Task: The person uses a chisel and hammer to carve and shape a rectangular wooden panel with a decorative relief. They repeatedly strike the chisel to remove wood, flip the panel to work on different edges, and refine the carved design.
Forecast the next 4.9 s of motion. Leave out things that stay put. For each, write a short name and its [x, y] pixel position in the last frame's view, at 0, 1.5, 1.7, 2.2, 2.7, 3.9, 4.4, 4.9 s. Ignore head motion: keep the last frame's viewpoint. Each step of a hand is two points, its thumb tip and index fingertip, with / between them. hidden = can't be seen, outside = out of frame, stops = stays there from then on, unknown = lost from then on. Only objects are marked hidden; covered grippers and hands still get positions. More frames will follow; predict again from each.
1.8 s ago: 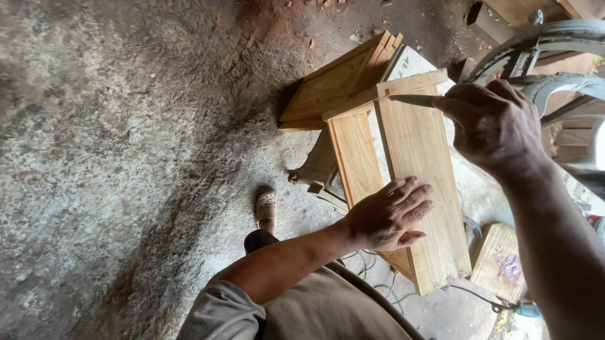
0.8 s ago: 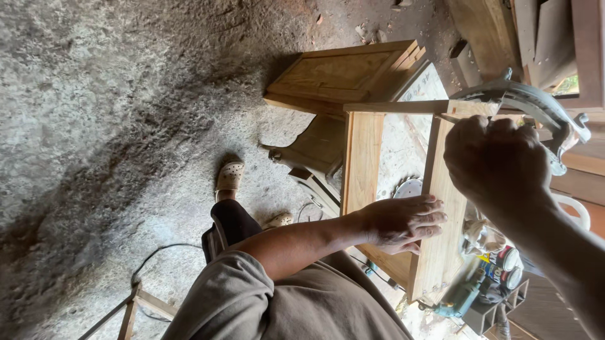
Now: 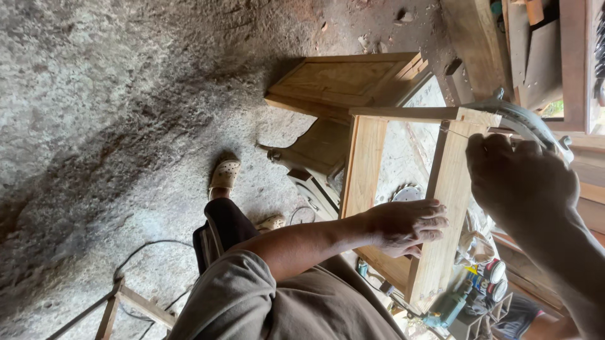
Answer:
wooden drawer with carved front panel: [414, 203] [412, 204] [413, 202] [422, 205] [464, 209] [518, 195] [533, 168] [562, 153]
pointed steel knife: [470, 139] [480, 137] [459, 143] [510, 187] [540, 144] [591, 120] outside [601, 104]
left hand: [421, 259]/[442, 234] [421, 256]/[443, 232] [421, 254]/[442, 228] [412, 264]/[440, 242] [428, 260]/[464, 239] [486, 250]/[513, 226] [503, 217]/[503, 214] [562, 36]/[550, 35]
right hand: [482, 165]/[486, 167] [496, 150]/[505, 151] [474, 135]/[486, 141] [510, 191]/[518, 174] [558, 155]/[534, 153] outside/[590, 141] outside [602, 130]/[592, 111]

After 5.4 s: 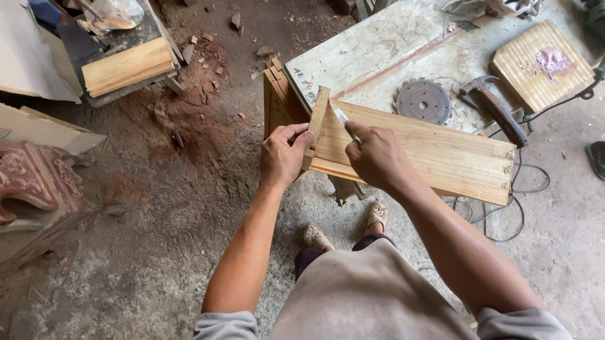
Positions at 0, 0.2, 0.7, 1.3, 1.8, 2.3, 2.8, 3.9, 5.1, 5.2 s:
wooden drawer with carved front panel: [408, 156] [410, 154] [408, 157] [406, 156] [412, 158] [414, 159] [414, 157] [410, 156] [423, 175] [425, 176]
pointed steel knife: [346, 124] [336, 127] [340, 128] [355, 132] [361, 122] [353, 149] [351, 173] hidden [332, 176] [333, 175]
left hand: [311, 135]/[307, 129] [310, 132]/[306, 128] [311, 131]/[307, 128] [311, 133]/[306, 126] [313, 136]/[307, 128] [312, 136]/[305, 129] [313, 136]/[309, 129] [322, 130]/[326, 101] [356, 146]/[371, 123] [357, 147]/[371, 123]
right hand: [358, 143]/[350, 124] [342, 147]/[336, 138] [342, 142]/[339, 126] [361, 149]/[351, 147] [380, 133]/[366, 120] [368, 152]/[353, 140] [365, 188]/[353, 175] [346, 173]/[344, 170] [334, 201]/[336, 185] [339, 185]/[338, 174]

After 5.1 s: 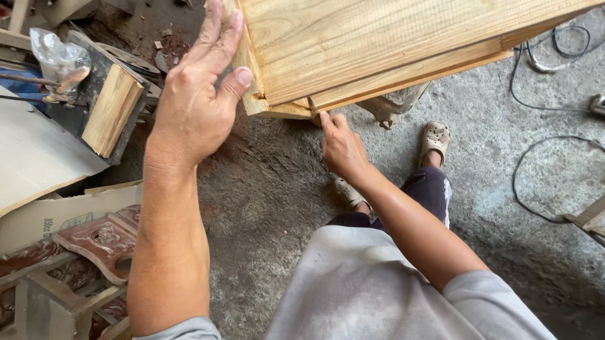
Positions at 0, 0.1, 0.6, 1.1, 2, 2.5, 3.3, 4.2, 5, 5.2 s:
wooden drawer with carved front panel: [397, 38] [400, 38] [400, 40] [394, 42] [397, 51] [382, 47] [366, 44] [365, 30] stops
pointed steel knife: [314, 108] [315, 105] [309, 112] [314, 106] [339, 123] [337, 104] [419, 103] hidden [477, 83] [481, 79]
left hand: [248, 71]/[240, 17] [249, 73]/[239, 16] [251, 75]/[239, 18] [254, 73]/[243, 17] [255, 70]/[244, 16] [245, 82]/[231, 25] [229, 80]/[217, 33] [401, 75]/outside [398, 79]/outside [399, 81]/outside
right hand: [334, 137]/[327, 115] [330, 113]/[322, 99] [325, 105]/[318, 100] [338, 117]/[324, 99] [360, 126]/[338, 112] [340, 90]/[342, 68] [429, 129]/[424, 103] [459, 70]/[473, 52] [470, 130]/[482, 102] [472, 116]/[480, 96]

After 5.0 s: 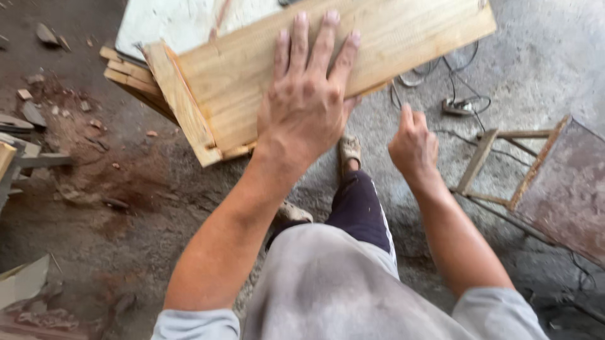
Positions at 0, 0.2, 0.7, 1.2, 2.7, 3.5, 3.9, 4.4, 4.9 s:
wooden drawer with carved front panel: [317, 71] [321, 69] [314, 44] [307, 58] outside outside outside outside outside
pointed steel knife: [397, 97] [398, 94] [507, 102] outside [386, 97] hidden hidden hidden hidden
left hand: [355, 103]/[351, 39] [359, 104]/[355, 39] [349, 159]/[336, 118] [249, 116]/[235, 89] [474, 96]/[450, 70] outside outside outside outside
right hand: [402, 133]/[404, 111] [400, 123]/[401, 107] [513, 119]/[512, 102] outside [401, 112]/[393, 100] [298, 92]/[296, 83] [295, 100]/[294, 91] [283, 103]/[283, 93] [284, 99]/[285, 89]

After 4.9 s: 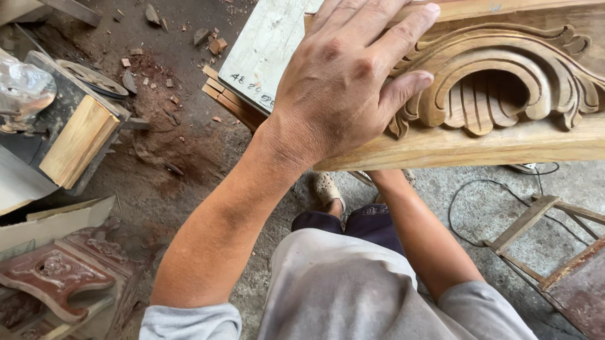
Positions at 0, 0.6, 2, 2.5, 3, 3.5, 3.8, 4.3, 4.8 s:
wooden drawer with carved front panel: [473, 83] [477, 85] [510, 81] [506, 76] [505, 71] [515, 71] [517, 67] [530, 58] [585, 113]
left hand: [427, 75]/[429, 2] [430, 80]/[435, 8] [440, 78]/[443, 9] [442, 72]/[448, 2] [450, 67]/outside [455, 65]/outside [452, 65]/outside [455, 61]/outside [401, 10]/outside
right hand: [351, 130]/[353, 120] [361, 131]/[364, 120] [372, 138]/[378, 127] [369, 122]/[373, 112] [391, 105]/[395, 97] [390, 105]/[393, 99] [393, 104]/[395, 100] [379, 106]/[380, 103] [396, 144]/[386, 136]

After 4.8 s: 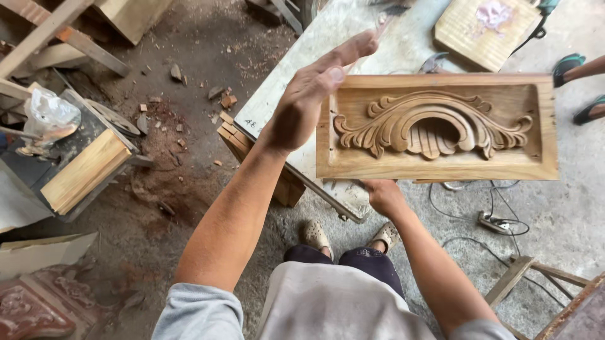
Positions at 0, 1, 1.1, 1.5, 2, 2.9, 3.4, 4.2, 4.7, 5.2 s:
wooden drawer with carved front panel: [437, 127] [422, 113] [415, 118] [404, 106] [419, 114] [419, 115] [409, 118] [408, 115] [402, 110] [398, 104]
pointed steel knife: hidden [524, 103] [517, 95] [492, 85] [492, 83] [501, 132] [555, 103] [558, 61] [573, 81] [546, 115]
left hand: [342, 67]/[370, 37] [429, 93]/[383, 61] [420, 97]/[377, 65] [417, 99]/[377, 68] [420, 96]/[376, 66] [416, 87]/[368, 60] [411, 88]/[362, 63] [415, 85]/[365, 58] [413, 77]/[364, 51] [424, 71]/[380, 40]
right hand: [369, 187]/[362, 181] [541, 114]/[525, 106] [530, 109]/[514, 97] [508, 111]/[501, 90] [504, 97]/[505, 87] [521, 135]/[511, 124] [589, 100]/[574, 87] outside/[583, 58] outside/[598, 81] [593, 123]/[574, 111]

